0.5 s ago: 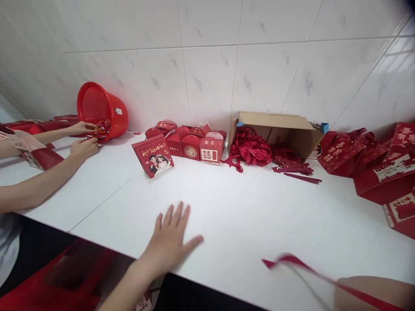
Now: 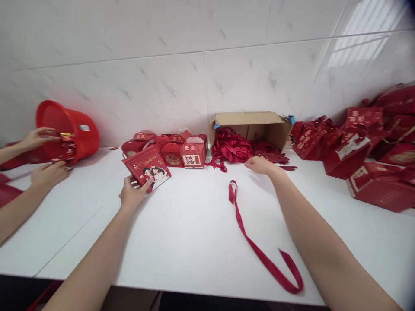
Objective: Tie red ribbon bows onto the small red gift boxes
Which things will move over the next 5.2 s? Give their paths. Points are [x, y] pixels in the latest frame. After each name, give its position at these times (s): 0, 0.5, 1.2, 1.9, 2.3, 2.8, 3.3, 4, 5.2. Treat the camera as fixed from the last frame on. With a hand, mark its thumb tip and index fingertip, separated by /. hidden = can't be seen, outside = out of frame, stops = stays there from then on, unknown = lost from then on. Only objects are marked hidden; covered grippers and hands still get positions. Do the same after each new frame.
red gift box with wedding couple print: [148, 168] [188, 188] [191, 191] [168, 206] [168, 206] [168, 206] [192, 213] [195, 217] [184, 241]
short dark red handle strap: hidden [272, 157] [267, 141] [177, 270] [190, 289] [205, 251] [220, 207] [197, 191] [193, 225]
left hand: [152, 178]/[138, 176] [182, 210]/[181, 187] [180, 208]/[177, 180] [167, 256]/[177, 243] [177, 274]/[184, 283] [172, 193]/[156, 174] [184, 195]/[174, 174] [188, 195]/[192, 197] [199, 231]/[154, 222]
right hand: [243, 167]/[244, 165] [269, 156]/[269, 151] [266, 140]/[264, 140] [189, 262]/[177, 284] [190, 283]/[187, 302] [203, 243]/[200, 246] [207, 198]/[207, 199] [200, 193]/[198, 194] [198, 232]/[205, 227]

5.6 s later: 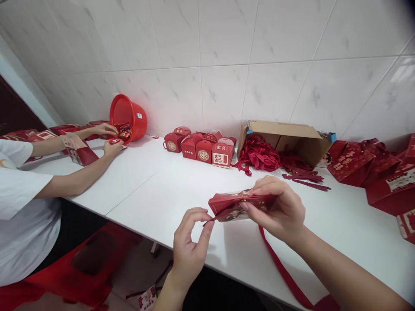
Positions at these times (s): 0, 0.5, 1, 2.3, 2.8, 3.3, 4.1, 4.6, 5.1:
red gift box with wedding couple print: [239, 206] [226, 215] [230, 212] [224, 206] [216, 211] [223, 225] [296, 174] [371, 187] [370, 193]
long red satin ribbon: [282, 270] [282, 270] [282, 270] [282, 270] [282, 270] [282, 270] [282, 270] [282, 270] [277, 243]
short dark red handle strap: [211, 220] [191, 223] [204, 238] [211, 247] [209, 232] [208, 219] [301, 136] hidden hidden
left hand: [207, 223]/[209, 223] [182, 213]/[166, 206] [215, 227]/[225, 222] [218, 236]/[225, 235] [210, 226]/[218, 222] [212, 217]/[213, 213] [227, 212]/[216, 189] [225, 227]/[223, 213] [226, 228]/[226, 217]
right hand: [244, 204]/[254, 199] [233, 232]/[235, 232] [234, 232]/[235, 232] [239, 229]/[244, 241] [227, 225]/[239, 229] [226, 216]/[246, 214] [306, 162]/[306, 155] [380, 168]/[405, 165] [260, 194]/[247, 190]

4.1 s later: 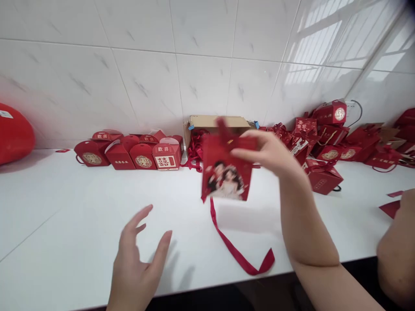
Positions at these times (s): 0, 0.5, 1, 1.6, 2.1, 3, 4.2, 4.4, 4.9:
red gift box with wedding couple print: [227, 168] [282, 162] [282, 168] stops
long red satin ribbon: [232, 250] [232, 250] [226, 248] [218, 213] [234, 195] [231, 234] [229, 234] [221, 228] hidden
small red gift box with rounded flaps: [167, 155] [167, 155] [167, 155] [167, 155] [172, 158] [166, 232] [165, 234] [163, 236] [160, 239]
left hand: [168, 231]/[150, 209] [177, 243]/[174, 227] [177, 245]/[177, 231] [172, 174]/[159, 163] [175, 162]/[163, 152] [167, 230]/[173, 217] [155, 207]/[160, 213] [141, 195]/[142, 200] [142, 215]/[134, 198]
right hand: [231, 156]/[232, 148] [284, 147]/[295, 142] [211, 191]/[198, 191] [217, 147]/[220, 147] [225, 133]/[234, 146] [189, 204]/[203, 211] [182, 205]/[194, 214] [180, 190]/[181, 192] [158, 154]/[164, 162]

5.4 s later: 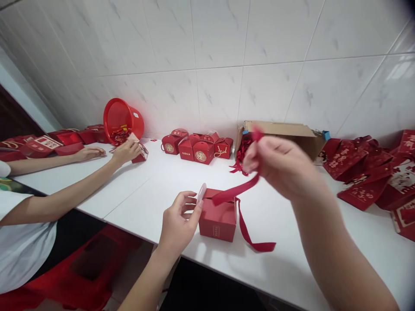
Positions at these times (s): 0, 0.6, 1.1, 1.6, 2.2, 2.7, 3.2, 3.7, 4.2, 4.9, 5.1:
long red satin ribbon: [241, 220] [240, 221] [240, 220] [239, 218] [239, 217] [239, 216] [240, 220] [240, 218] [221, 198] stops
left hand: [202, 202]/[196, 198] [203, 210]/[195, 202] [200, 193]/[205, 190] [202, 197]/[207, 192] [199, 199]/[201, 192] [198, 198]/[200, 192] [199, 199]/[200, 193] [198, 195]/[197, 203] [175, 194]/[174, 192] [203, 194]/[197, 207] [202, 196]/[199, 198]
right hand: [256, 142]/[249, 160] [208, 199]/[213, 209] [211, 200]/[212, 208] [211, 196]/[218, 202] [204, 197]/[206, 207] [206, 199]/[210, 208] [203, 199]/[207, 208] [201, 195]/[206, 206] [241, 212]/[244, 206] [243, 205]/[243, 206] [243, 200]/[246, 207]

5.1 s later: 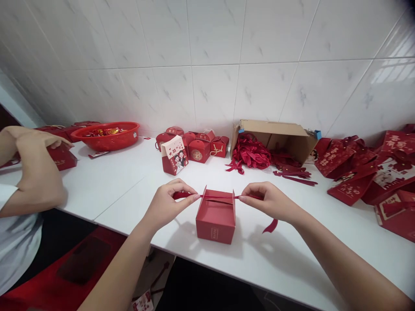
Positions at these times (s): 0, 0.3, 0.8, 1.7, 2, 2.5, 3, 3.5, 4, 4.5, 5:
long red satin ribbon: [219, 198] [219, 198] [220, 198] [223, 208] [223, 209] [222, 209] [222, 205] [221, 206] [220, 207] [220, 207] [220, 201]
left hand: [199, 195]/[196, 197] [194, 194]/[193, 197] [194, 200]/[198, 202] [191, 217]/[204, 211] [191, 217]/[204, 212] [191, 218]/[202, 209] [190, 212]/[199, 204] [191, 217]/[200, 207] [189, 220]/[199, 208] [193, 219]/[201, 207] [192, 234]/[194, 228]
right hand: [240, 198]/[243, 205] [238, 193]/[248, 203] [241, 194]/[248, 203] [240, 205]/[248, 216] [240, 207]/[247, 218] [240, 208]/[245, 221] [239, 205]/[245, 218] [240, 206]/[247, 221] [239, 203]/[245, 216] [240, 204]/[245, 218] [251, 200]/[252, 210]

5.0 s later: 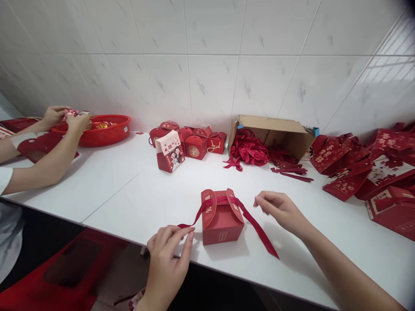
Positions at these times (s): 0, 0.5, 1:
left hand: [191, 235]/[193, 229] [168, 205]/[176, 194] [164, 176]/[164, 173]
right hand: [254, 198]/[254, 209] [256, 190]/[247, 184] [266, 169]/[259, 170]

